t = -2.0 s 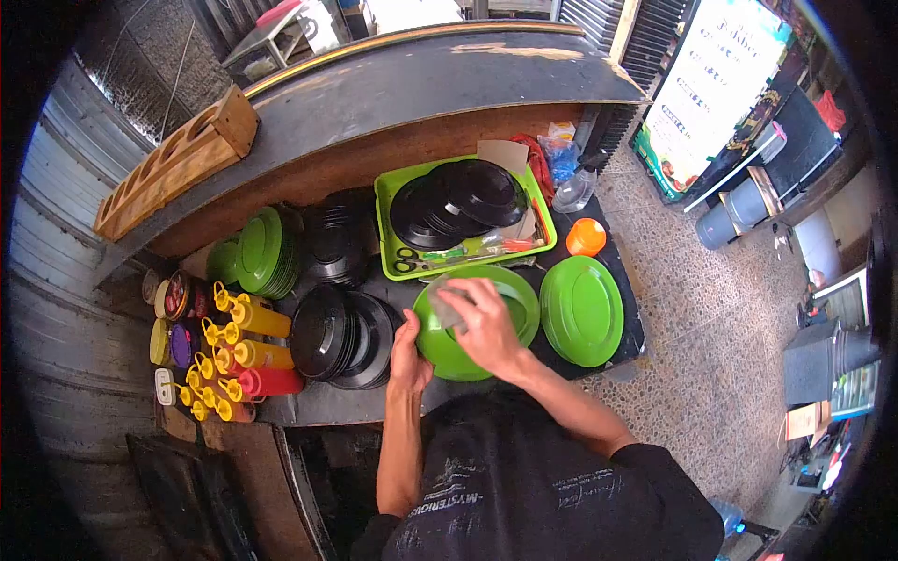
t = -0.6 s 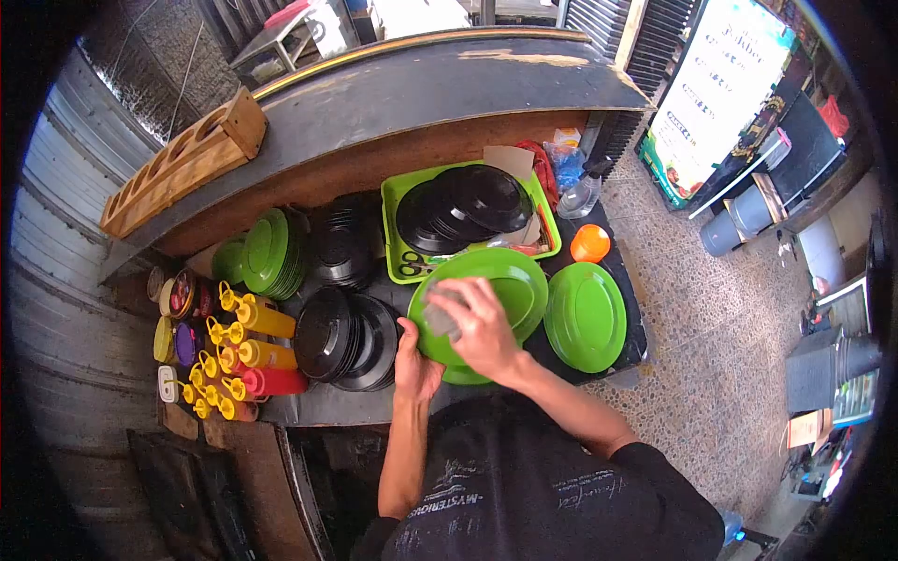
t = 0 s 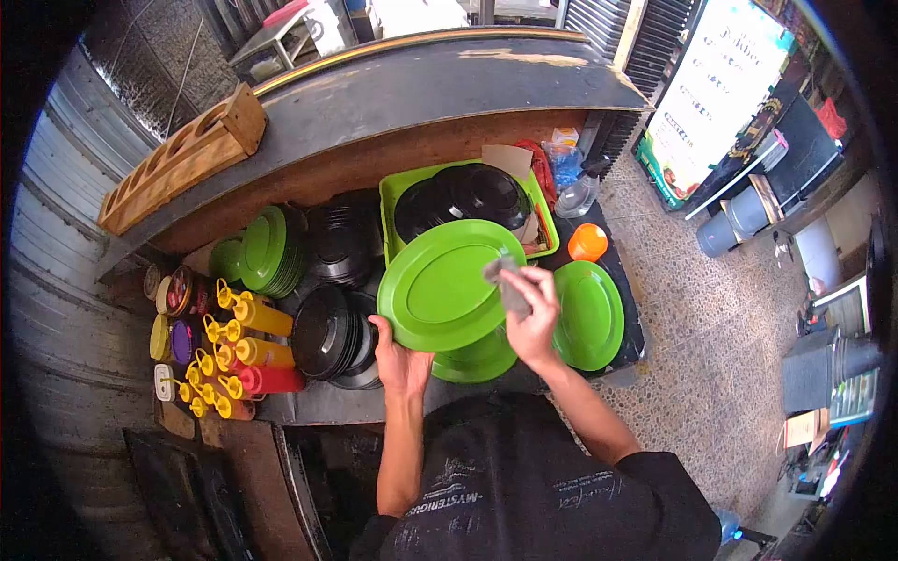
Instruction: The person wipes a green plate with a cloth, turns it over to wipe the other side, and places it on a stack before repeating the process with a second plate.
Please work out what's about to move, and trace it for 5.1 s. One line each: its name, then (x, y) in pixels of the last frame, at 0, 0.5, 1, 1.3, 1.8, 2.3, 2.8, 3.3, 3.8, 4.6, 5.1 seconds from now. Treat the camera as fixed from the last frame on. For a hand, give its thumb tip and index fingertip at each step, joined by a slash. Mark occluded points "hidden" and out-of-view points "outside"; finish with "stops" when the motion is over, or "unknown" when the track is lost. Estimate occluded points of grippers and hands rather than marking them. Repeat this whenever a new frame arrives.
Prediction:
green oval plate: (452, 286) (463, 295) (455, 294) (463, 294) (459, 301) (450, 285) (437, 290) (443, 306) (440, 317) (475, 316) (413, 293)
gray cloth: (509, 285) (445, 322) (500, 277) (449, 321) (513, 259) (422, 342) (510, 274) (521, 263) (514, 317) (427, 315) (454, 344)
left hand: (370, 313)/(407, 288) (386, 315)/(422, 292) (380, 318)/(418, 293) (384, 317)/(422, 294) (381, 322)/(419, 300) (378, 318)/(415, 294) (357, 323)/(392, 295) (354, 325)/(383, 301) (375, 336)/(386, 298) (389, 326)/(420, 294) (345, 327)/(351, 290)
right hand: (508, 301)/(502, 273) (459, 333)/(438, 308) (504, 292)/(498, 263) (461, 332)/(446, 302) (514, 279)/(509, 247) (437, 355)/(416, 336) (515, 285)/(508, 257) (505, 271)/(505, 252) (517, 320)/(503, 312) (446, 333)/(421, 292) (478, 351)/(443, 331)

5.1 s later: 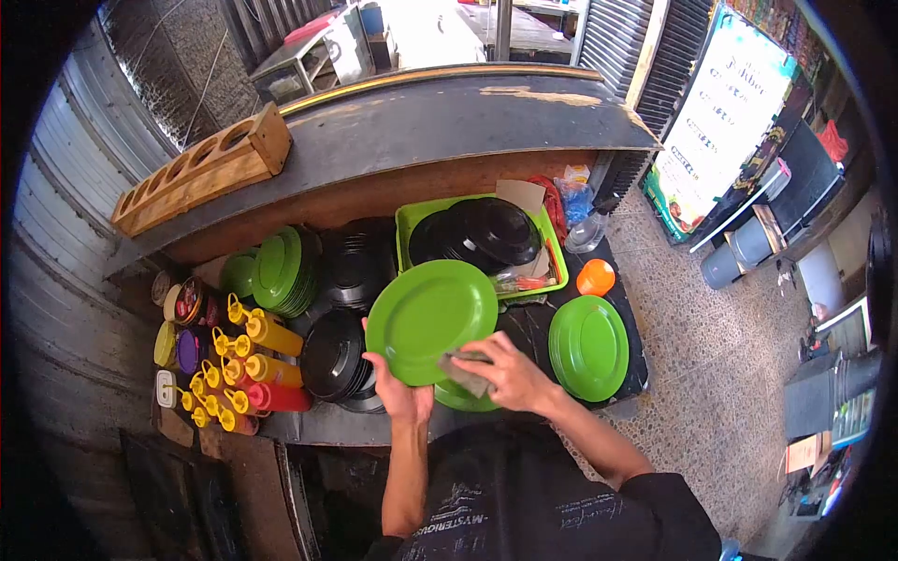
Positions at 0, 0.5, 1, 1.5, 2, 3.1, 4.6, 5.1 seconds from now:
green oval plate: (431, 323) (461, 339) (456, 332) (452, 333) (469, 340) (447, 330) (458, 335) (457, 336)
gray cloth: (467, 373) (506, 301) (432, 387) (497, 313) (436, 370) (443, 383) (494, 288) (439, 384)
left hand: (363, 351)/(370, 316) (388, 358)/(402, 323) (375, 355)/(390, 322) (376, 357)/(392, 321) (388, 357)/(405, 324) (374, 359)/(382, 322) (379, 354)/(400, 316) (375, 349)/(392, 317)
right hand: (490, 380)/(458, 360) (514, 315)/(503, 284) (444, 396)/(415, 369) (505, 328)/(493, 299) (453, 379)/(433, 349) (463, 392)/(432, 370) (498, 306)/(493, 272) (451, 392)/(427, 373)

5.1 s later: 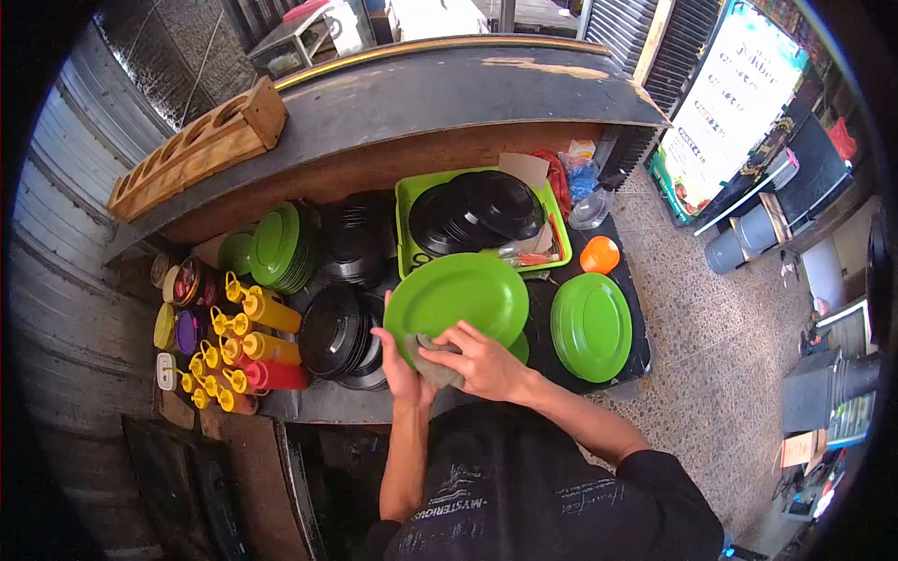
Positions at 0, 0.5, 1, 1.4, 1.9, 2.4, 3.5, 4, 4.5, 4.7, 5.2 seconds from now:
green oval plate: (456, 311) (467, 324) (477, 338) (467, 320) (424, 301) (476, 325) (465, 311) (447, 316) (503, 342) (555, 324) (595, 333)
gray cloth: (436, 362) (515, 295) (458, 301) (428, 352) (488, 331) (483, 290) (448, 320) (498, 317) (569, 335) (612, 333) (639, 366)
left hand: (371, 326)/(390, 292) (404, 321)/(423, 310) (407, 325)/(437, 315) (388, 321)/(420, 312) (349, 327)/(369, 304) (410, 326)/(437, 309) (397, 329)/(420, 306) (373, 323)/(400, 303) (434, 303)/(452, 301) (523, 316)/(512, 294) (591, 349)/(565, 303)
right hand: (450, 370)/(425, 350) (492, 309)/(491, 289) (472, 318)/(452, 287) (434, 363)/(422, 345) (495, 341)/(480, 320) (487, 306)/(480, 278) (459, 332)/(438, 308) (502, 331)/(492, 308) (544, 337)/(542, 340) (595, 328)/(602, 331) (628, 357)/(637, 364)

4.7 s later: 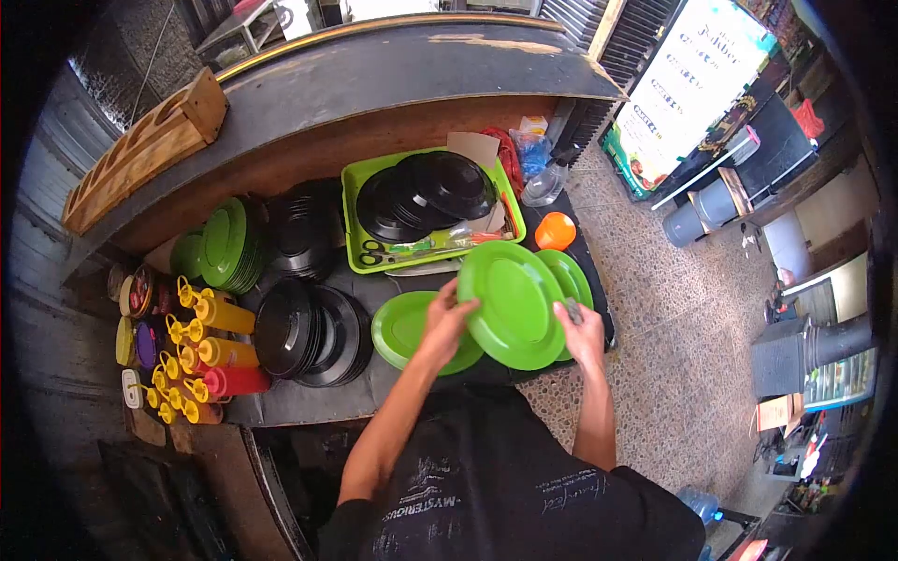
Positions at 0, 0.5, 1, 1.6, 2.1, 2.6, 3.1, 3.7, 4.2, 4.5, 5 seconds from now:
green oval plate: (512, 304) (556, 310) (553, 301) stops
green oval plate: (427, 332) (427, 332) (427, 332) (427, 332) (436, 333) (433, 326) (414, 315) (426, 286) (399, 278) (421, 291) (439, 295)
gray cloth: (572, 310) (603, 341) (601, 347) (549, 346) (490, 348) (492, 350) (514, 295) (392, 337) (449, 299) (490, 251) (400, 317)
left hand: (478, 298)/(466, 276) (552, 328)/(522, 282) (547, 306)/(521, 276) (475, 289)/(452, 271) (418, 317)/(392, 299) (404, 310)/(395, 296) (339, 309)/(370, 302) (354, 307)/(390, 292) (329, 312)/(364, 284) (344, 318)/(382, 294) (357, 317)/(401, 294)
right hand: (555, 305)/(562, 308) (591, 333)/(601, 340) (605, 328)/(607, 332) (554, 326)/(549, 321) (474, 350)/(494, 335) (474, 349)/(489, 334) (509, 287)/(511, 271) (401, 355)/(379, 333) (463, 311)/(446, 286) (488, 257)/(491, 230) (410, 335)/(387, 311)

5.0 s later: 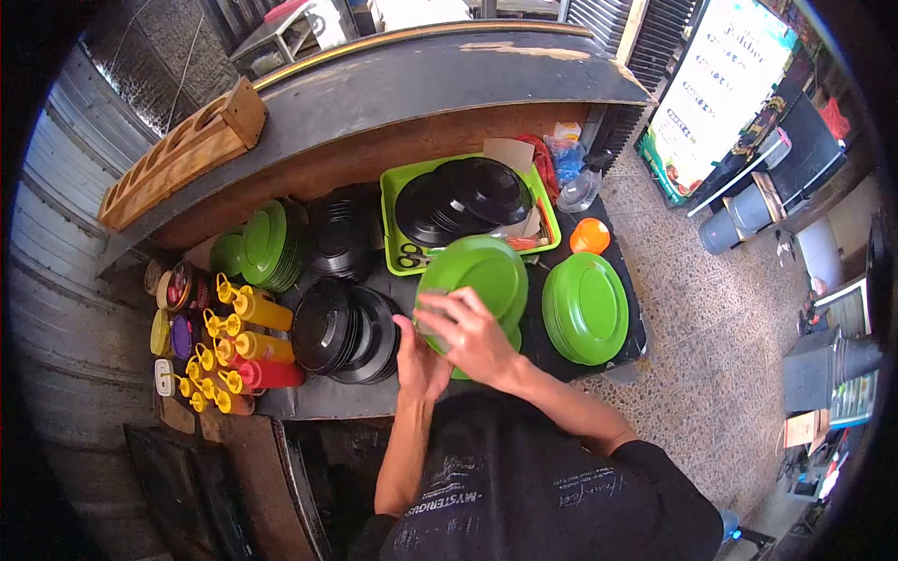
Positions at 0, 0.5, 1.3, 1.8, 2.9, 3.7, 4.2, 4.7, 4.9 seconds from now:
green oval plate: (471, 296) (428, 277) (439, 287) (456, 290) (474, 304) (434, 282) (471, 308) (435, 284) (440, 288)
gray cloth: (434, 317) (475, 301) (446, 322) (477, 278) (451, 293) (504, 278) (462, 288) (447, 345) (485, 287)
left hand: (393, 316)/(436, 295) (362, 312)/(391, 287) (375, 315)/(406, 290) (386, 317)/(422, 292) (402, 319)/(438, 300) (362, 319)/(395, 292) (408, 325)/(439, 306) (372, 318)/(404, 293) (372, 319)/(404, 294)
right hand: (443, 335)/(421, 311) (484, 307)/(470, 283) (466, 339)/(438, 316) (482, 288)/(471, 264) (464, 302)/(443, 279) (508, 283)/(502, 262) (476, 296)/(457, 273) (457, 351)/(439, 342) (486, 300)/(482, 275)

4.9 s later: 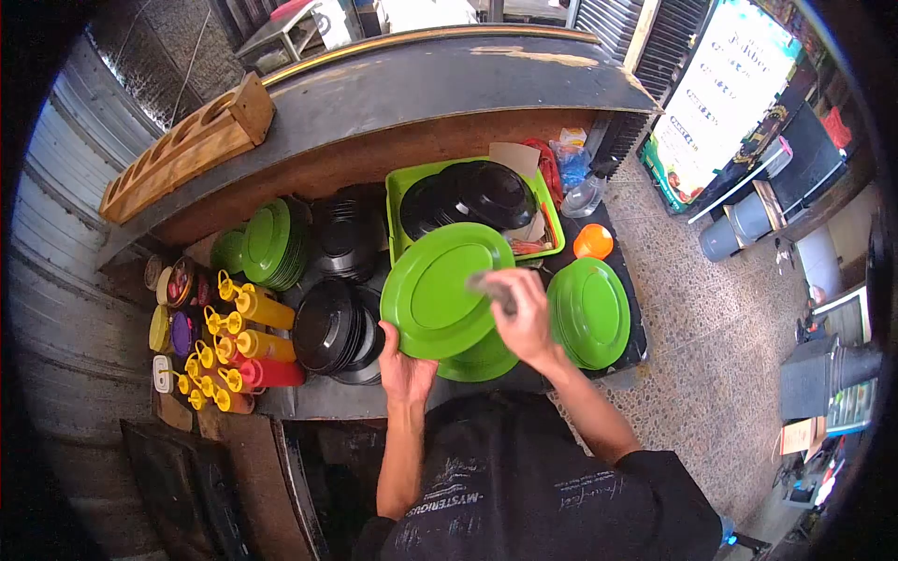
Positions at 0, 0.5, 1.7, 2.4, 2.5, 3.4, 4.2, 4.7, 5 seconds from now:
green oval plate: (448, 290) (448, 291) (460, 306) (447, 333) (450, 321) (461, 298) (450, 302) (471, 299) (438, 291)
gray cloth: (492, 290) (449, 339) (531, 246) (518, 328) (526, 296) (424, 337) (514, 256) (417, 340) (450, 338)
left hand: (378, 320)/(410, 295) (382, 320)/(414, 296) (365, 321)/(403, 297) (376, 333)/(393, 312) (374, 327)/(389, 306) (382, 319)/(418, 295) (375, 326)/(408, 300) (384, 325)/(415, 301) (370, 322)/(397, 295)
right hand: (493, 303)/(490, 278) (464, 348)/(436, 322) (541, 251)/(524, 243) (528, 331)/(502, 327) (536, 298)/(513, 286) (440, 349)/(409, 318) (511, 267)/(509, 240) (435, 353)/(408, 327) (463, 347)/(440, 329)

